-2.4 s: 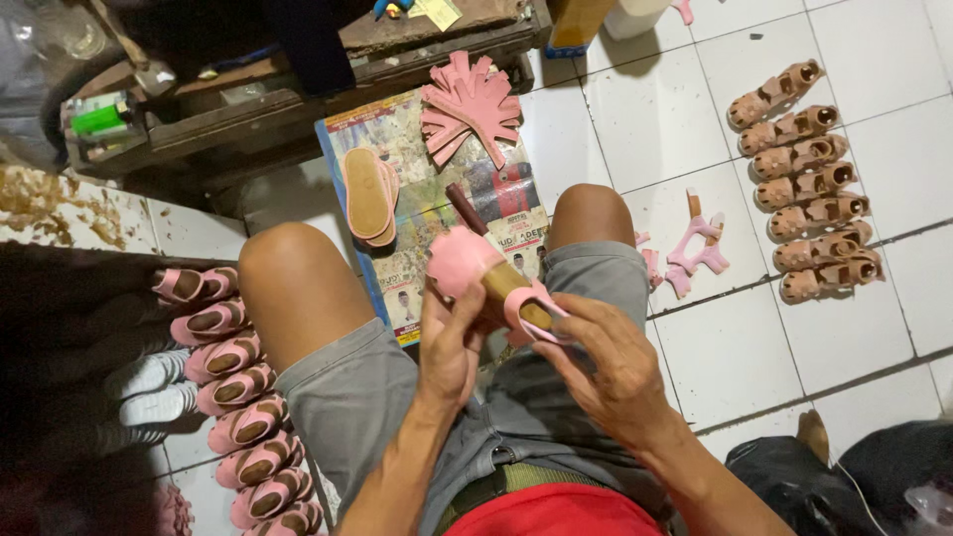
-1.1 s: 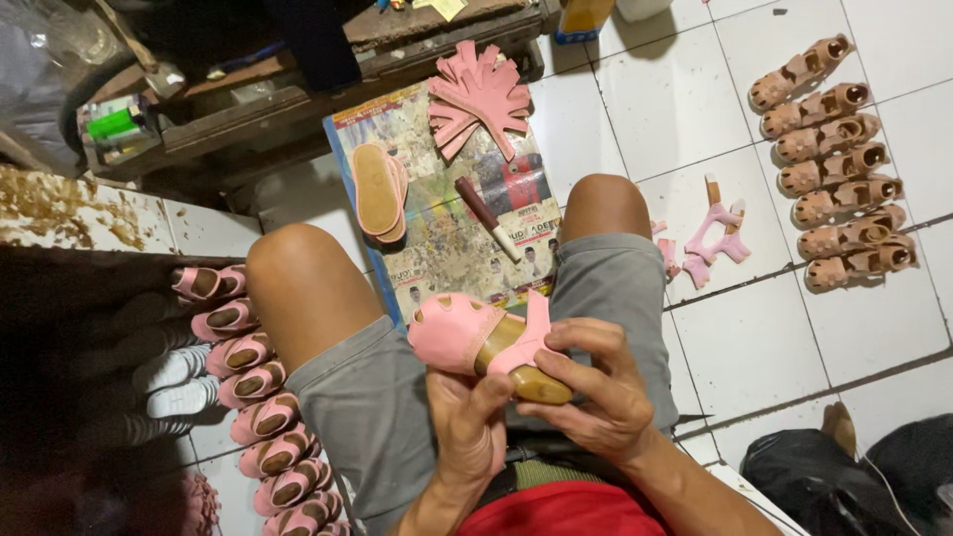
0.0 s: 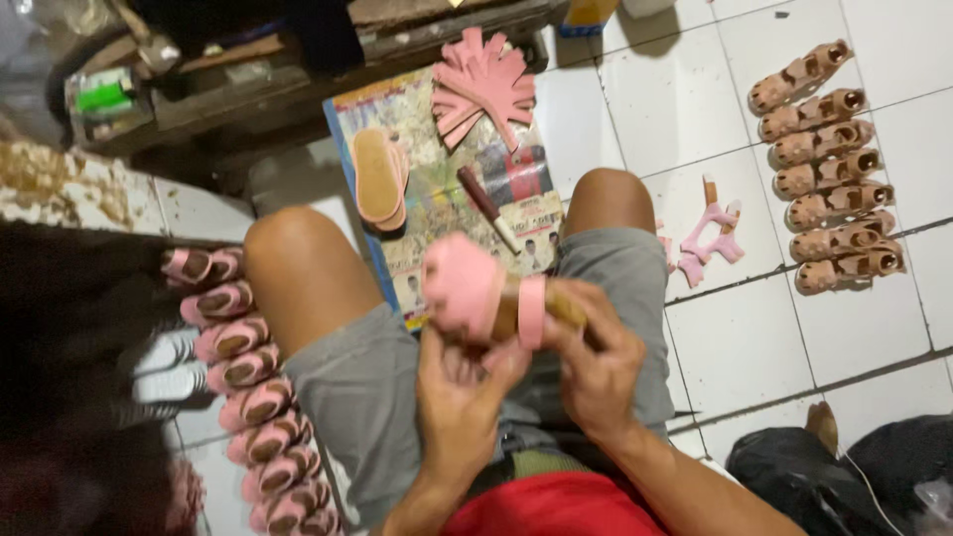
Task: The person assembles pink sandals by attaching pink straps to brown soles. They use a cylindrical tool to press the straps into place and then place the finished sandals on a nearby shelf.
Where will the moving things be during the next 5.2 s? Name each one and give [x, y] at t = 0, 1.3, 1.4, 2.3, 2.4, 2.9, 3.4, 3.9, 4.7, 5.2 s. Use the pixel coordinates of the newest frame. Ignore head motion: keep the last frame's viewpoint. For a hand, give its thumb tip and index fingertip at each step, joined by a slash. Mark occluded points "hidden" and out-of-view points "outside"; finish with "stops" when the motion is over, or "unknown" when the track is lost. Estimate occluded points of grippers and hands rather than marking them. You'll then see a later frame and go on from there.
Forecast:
pink sandal on a wooden last: [494, 298] [357, 313] [367, 316] [369, 318] [379, 326] [406, 349] [409, 363] [439, 344] [452, 323] [448, 345]
left hand: [517, 354]/[477, 307] [369, 326]/[368, 300] [373, 323]/[370, 308] [388, 343]/[391, 314] [390, 353]/[380, 320] [407, 397]/[395, 358] [415, 410]/[394, 397] [414, 408]/[388, 396] [388, 371]/[453, 335] [394, 374]/[427, 349]
right hand: [535, 325]/[533, 304] [370, 316]/[372, 296] [372, 302]/[387, 287] [380, 322]/[372, 289] [386, 338]/[373, 276] [405, 386]/[404, 322] [397, 346]/[394, 331] [487, 345]/[421, 298] [415, 262]/[436, 290] [428, 302]/[456, 277]

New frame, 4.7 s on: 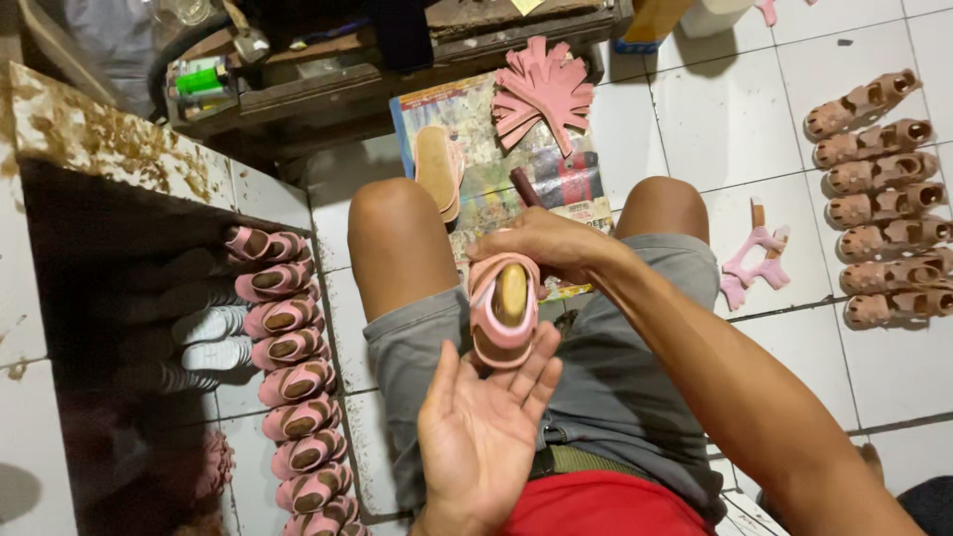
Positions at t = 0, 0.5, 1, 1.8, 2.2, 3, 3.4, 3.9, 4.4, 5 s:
pink sandal on a wooden last: [503, 308] [501, 326] [441, 308] [448, 321] [491, 269] [525, 317] [541, 372] [555, 403] [562, 416] [360, 320]
maroon cylindrical pressing tool: [526, 189] [526, 189] [526, 189] [526, 189] [526, 189] [526, 189] [526, 189] [526, 189] [526, 189] [503, 185]
left hand: [443, 344]/[506, 318] [446, 350]/[478, 330] [442, 342]/[422, 323] [447, 348]/[440, 301] [495, 331]/[423, 301] [518, 348]/[507, 285] [503, 351]/[534, 329] [534, 385]/[554, 360] [558, 413]/[567, 379] [298, 296]/[353, 264]
right hand: [472, 248]/[487, 278] [490, 280]/[515, 261] [438, 295]/[425, 275] [487, 338]/[451, 316] [541, 312]/[511, 250] [547, 355]/[546, 281] [566, 351]/[542, 320] [569, 364]/[541, 345] [564, 378]/[551, 363] [501, 193]/[488, 179]

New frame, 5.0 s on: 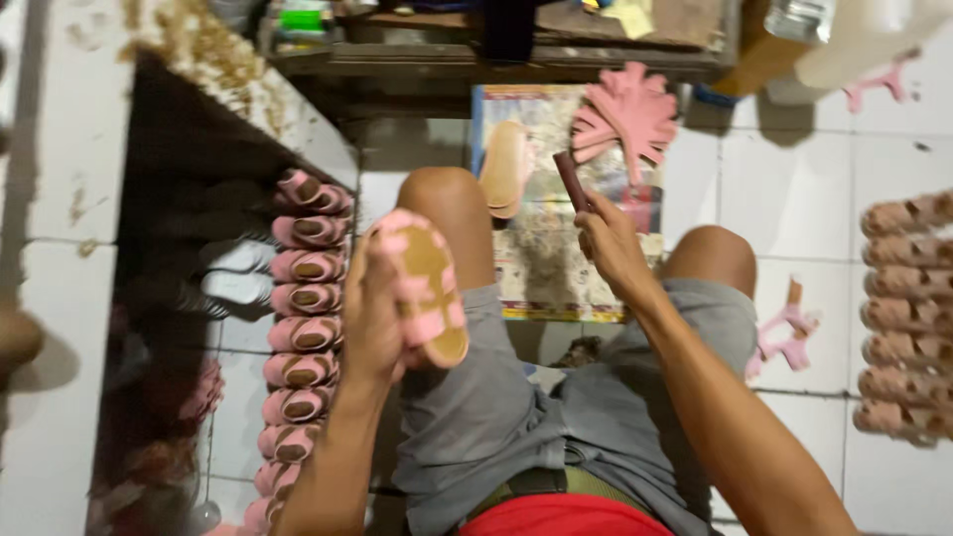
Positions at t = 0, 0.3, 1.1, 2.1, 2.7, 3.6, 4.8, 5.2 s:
pink sandal on a wooden last: [420, 289] [455, 249] [491, 252] [482, 259] [483, 263] [488, 270] [484, 294] [487, 292]
maroon cylindrical pressing tool: [578, 197] [451, 292] [490, 278] [527, 308] [483, 283] [494, 261] [547, 279] [557, 270]
left hand: [374, 250]/[423, 234] [463, 210]/[467, 191] [506, 221]/[504, 206] [487, 213]/[494, 197] [476, 220]/[497, 223] [505, 267]/[501, 206] [502, 307]/[511, 247] [512, 303]/[520, 247]
right hand: [570, 204]/[559, 187] [500, 320]/[488, 287] [531, 309]/[522, 276] [540, 326]/[530, 293] [522, 318]/[520, 285] [532, 296]/[528, 263] [556, 292]/[548, 257] [561, 283]/[555, 250]

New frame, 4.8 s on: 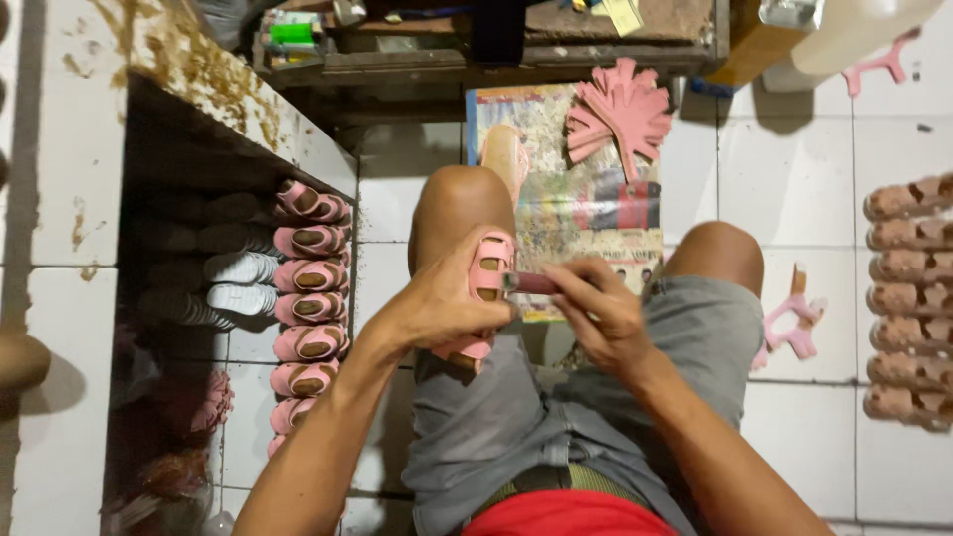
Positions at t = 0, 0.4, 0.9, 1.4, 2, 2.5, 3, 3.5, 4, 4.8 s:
pink sandal on a wooden last: [481, 298] [485, 296] [481, 299] [483, 246] [501, 259] [482, 263] [495, 262] [493, 280] [486, 282] [499, 277]
maroon cylindrical pressing tool: [539, 283] [549, 276] [540, 280] [550, 251] [527, 271] [542, 266] [534, 291] [521, 287] [543, 294] [576, 263]
left hand: [500, 310]/[507, 250] [509, 306]/[516, 250] [504, 314]/[517, 258] [511, 293]/[505, 204] [513, 306]/[521, 225] [507, 303]/[512, 223] [518, 289]/[513, 210] [515, 312]/[513, 235] [509, 318]/[504, 232] [526, 307]/[527, 219]
right hand: [553, 293]/[543, 259] [558, 284]/[549, 252] [550, 290]/[545, 259] [565, 282]/[561, 249] [553, 286]/[545, 253] [548, 288]/[541, 257] [551, 298]/[547, 266] [545, 301]/[535, 268] [554, 300]/[545, 267] [578, 276]/[568, 250]

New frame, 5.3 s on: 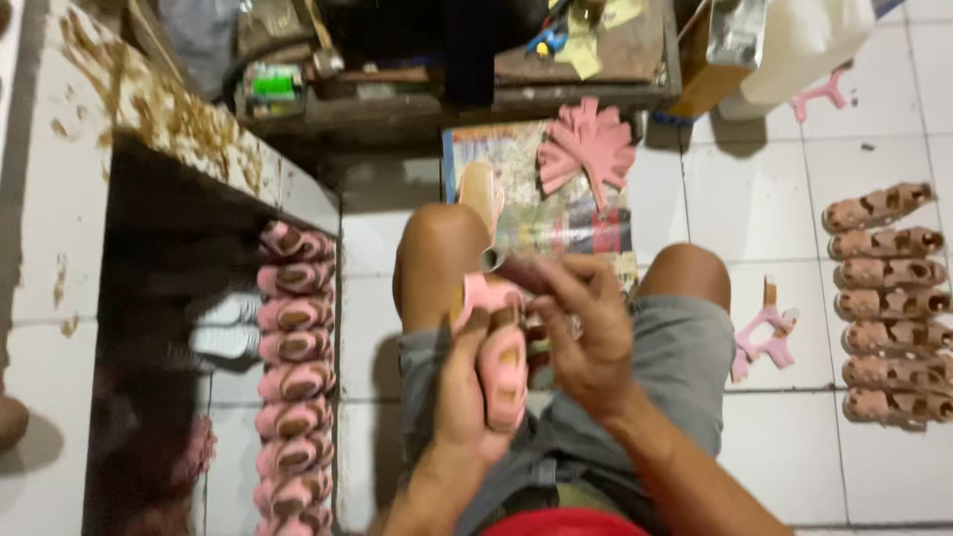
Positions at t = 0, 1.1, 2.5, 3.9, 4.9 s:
pink sandal on a wooden last: [496, 350] [479, 337] [446, 298] [456, 308] [458, 320]
maroon cylindrical pressing tool: [524, 272] [535, 398] [531, 313] [472, 329] [523, 289]
left hand: [477, 303]/[507, 285] [465, 290]/[486, 294] [449, 269]/[418, 234] [452, 283]/[433, 244] [456, 298]/[439, 257]
right hand: [553, 297]/[554, 264] [554, 383]/[547, 358] [541, 330]/[530, 302] [515, 340]/[502, 313] [537, 299]/[530, 268]

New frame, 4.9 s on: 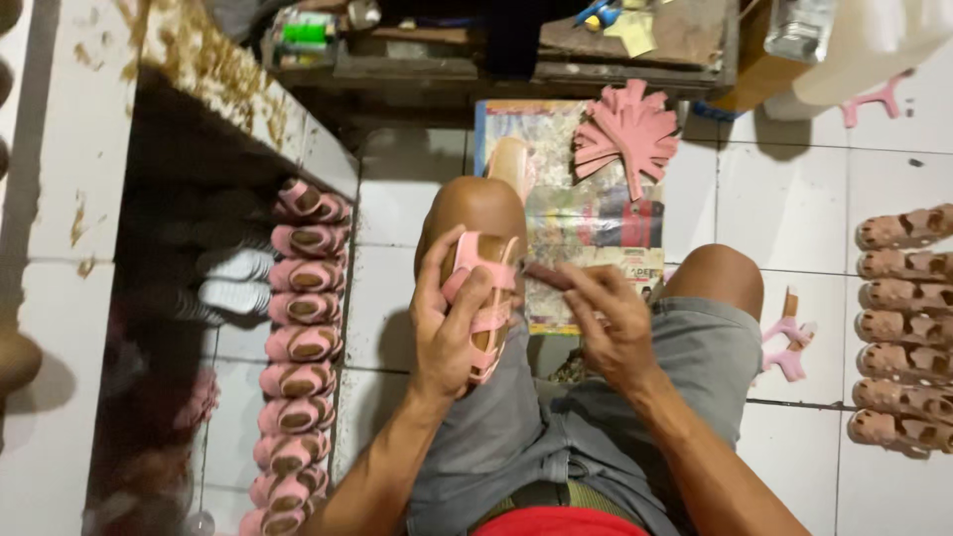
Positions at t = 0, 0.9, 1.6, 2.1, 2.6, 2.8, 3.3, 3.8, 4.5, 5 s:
pink sandal on a wooden last: [482, 302] [495, 314] [554, 357] [436, 348] [344, 310] [313, 285] [277, 230] [291, 230] stops
maroon cylindrical pressing tool: [551, 277] [617, 302] [637, 472] [595, 320] [555, 239] [549, 243] [548, 242] [547, 244] [556, 256] [556, 256]
wooden shoe last: hidden hidden outside outside outside outside outside outside outside [532, 356]
left hand: [482, 279]/[466, 234] [502, 296]/[476, 233] [435, 305]/[568, 289] [431, 419]/[389, 313] [316, 319]/[313, 294] [286, 272]/[289, 263] [258, 166]/[209, 238] [324, 225]/[317, 217] outside [455, 331]/[446, 313]
right hand: [564, 289]/[561, 256] [609, 319]/[593, 290] [585, 393]/[616, 359] [569, 333]/[570, 301] [553, 247]/[557, 214] [547, 255]/[556, 214] [544, 254]/[555, 218] [546, 250]/[564, 210] [481, 313]/[471, 282] [549, 317]/[516, 324]

